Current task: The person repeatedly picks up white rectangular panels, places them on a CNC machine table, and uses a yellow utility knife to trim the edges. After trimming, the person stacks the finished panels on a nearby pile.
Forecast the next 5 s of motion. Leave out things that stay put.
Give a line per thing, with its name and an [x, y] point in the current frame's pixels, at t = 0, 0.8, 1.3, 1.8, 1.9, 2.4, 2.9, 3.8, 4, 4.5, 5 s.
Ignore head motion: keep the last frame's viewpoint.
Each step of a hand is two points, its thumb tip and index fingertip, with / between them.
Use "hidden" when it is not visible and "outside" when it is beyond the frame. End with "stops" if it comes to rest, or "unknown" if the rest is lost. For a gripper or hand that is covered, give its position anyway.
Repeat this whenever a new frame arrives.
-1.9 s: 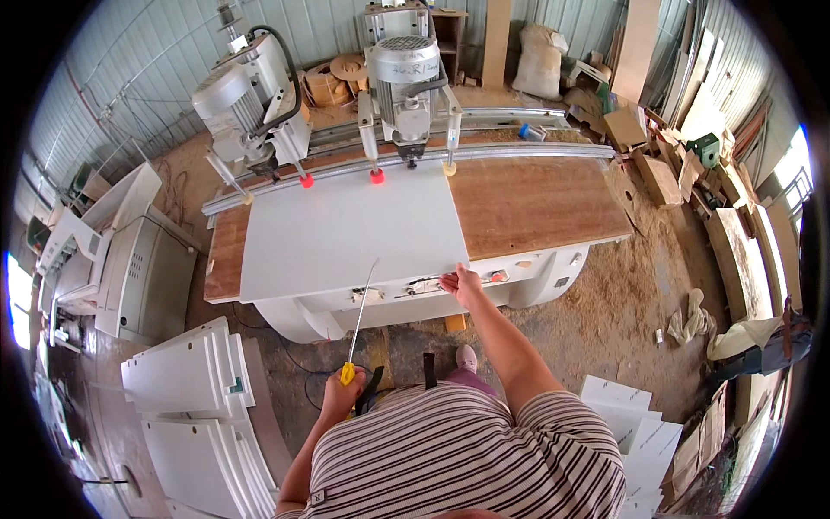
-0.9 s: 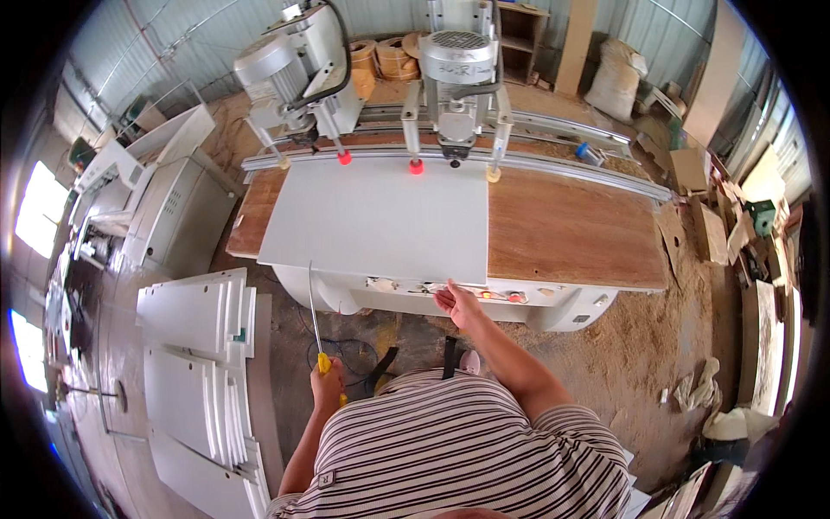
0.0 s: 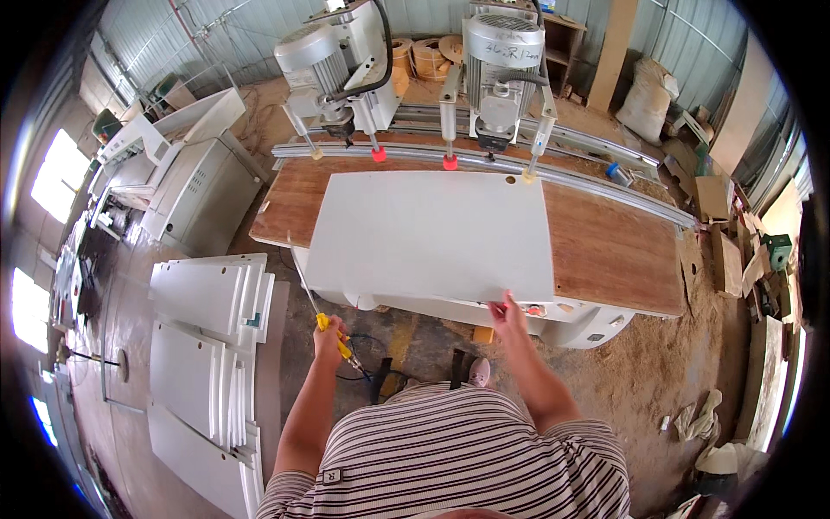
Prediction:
white rectangular panel: [432, 235] [540, 240] [538, 243] [539, 243] [539, 243] [539, 243] [539, 243] [531, 253] [515, 270] [425, 320] [277, 370]
yellow air blow gun: [324, 324] [414, 283] [387, 342] [373, 349] [373, 350] [385, 346] [404, 367] [445, 294] [425, 301] [362, 401] [261, 441]
blue air hose: [366, 357] [341, 329] [328, 336] [320, 340] [320, 339] [334, 337] [358, 334] [358, 357] [356, 365] [345, 394] [336, 419]
left hand: [335, 318]/[335, 321] [422, 285]/[408, 277] [400, 346]/[398, 343] [385, 356]/[385, 356] [385, 356]/[386, 355] [399, 351]/[398, 353] [414, 372]/[412, 374] [457, 291]/[453, 293] [439, 297]/[438, 300] [370, 392]/[369, 393] [263, 430]/[265, 431]
right hand: [508, 291]/[503, 296] [555, 295]/[545, 298] [515, 287]/[506, 293] [512, 284]/[503, 292] [512, 284]/[502, 293] [535, 307]/[522, 315] [622, 320]/[611, 325] [625, 329]/[618, 334] [611, 327]/[606, 331] [563, 280]/[560, 280] [333, 300]/[345, 307]

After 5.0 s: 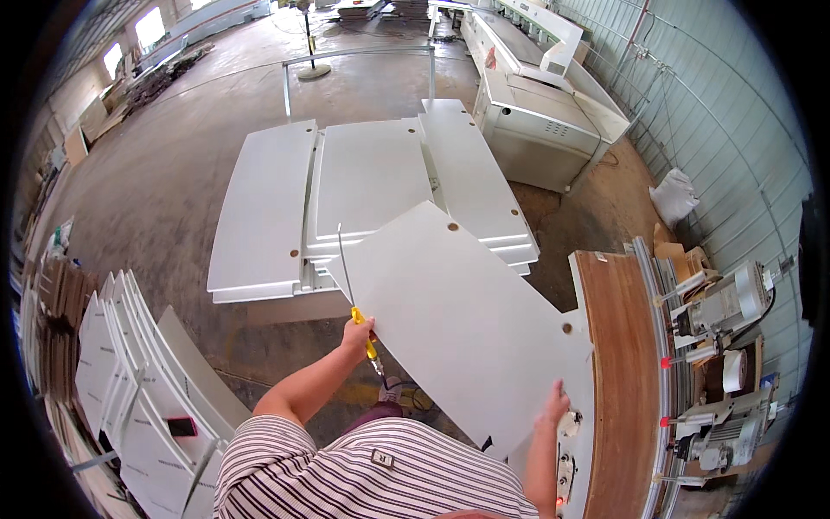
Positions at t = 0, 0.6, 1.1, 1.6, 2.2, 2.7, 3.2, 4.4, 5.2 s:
white rectangular panel: [456, 324] [383, 189] [391, 170] [391, 170] [391, 170] [391, 170] hidden hidden hidden
yellow air blow gun: [359, 319] [321, 252] [337, 204] [646, 367] hidden hidden hidden outside outside
blue air hose: [412, 393] [417, 328] [452, 303] [560, 438] [591, 518] outside outside outside outside
left hand: [377, 321]/[376, 323] [333, 252]/[329, 247] [344, 196]/[346, 181] [646, 361]/[668, 338] [556, 484]/[572, 476] [444, 406]/[483, 413] [506, 457]/[504, 448] outside [673, 294]/[665, 301]
right hand: [559, 381]/[549, 388] [421, 241]/[412, 245] [498, 403]/[495, 406] [534, 437]/[524, 424] outside unknown

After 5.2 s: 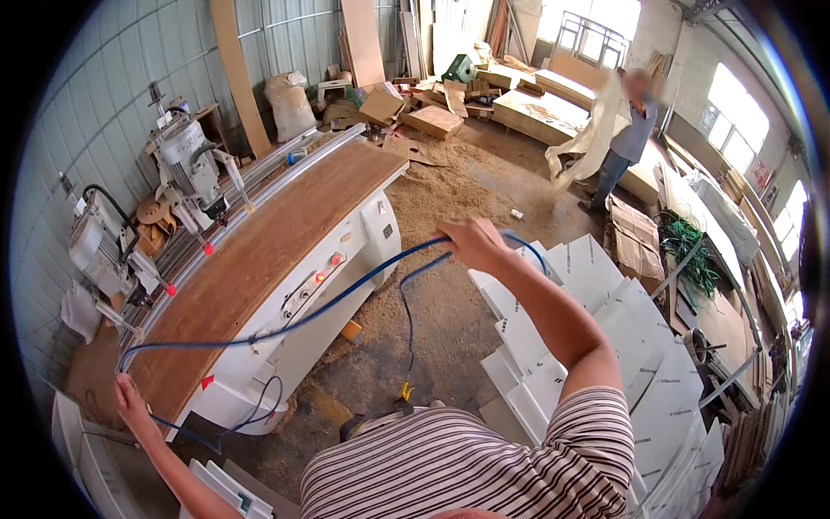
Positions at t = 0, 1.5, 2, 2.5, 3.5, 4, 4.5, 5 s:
yellow air blow gun: [406, 392] hidden hidden [387, 365] [379, 375] [375, 379] [375, 399] [397, 377]
blue air hose: [340, 297] [176, 253] [225, 183] [224, 218] [246, 371] [345, 211] [263, 302] [238, 256]
left hand: [114, 377]/[123, 374] [180, 504]/[188, 507] [197, 509]/[206, 511] [205, 509]/[213, 511] [214, 388]/[220, 391] [177, 476]/[184, 475] [257, 327]/[244, 296] [123, 410]/[130, 407]

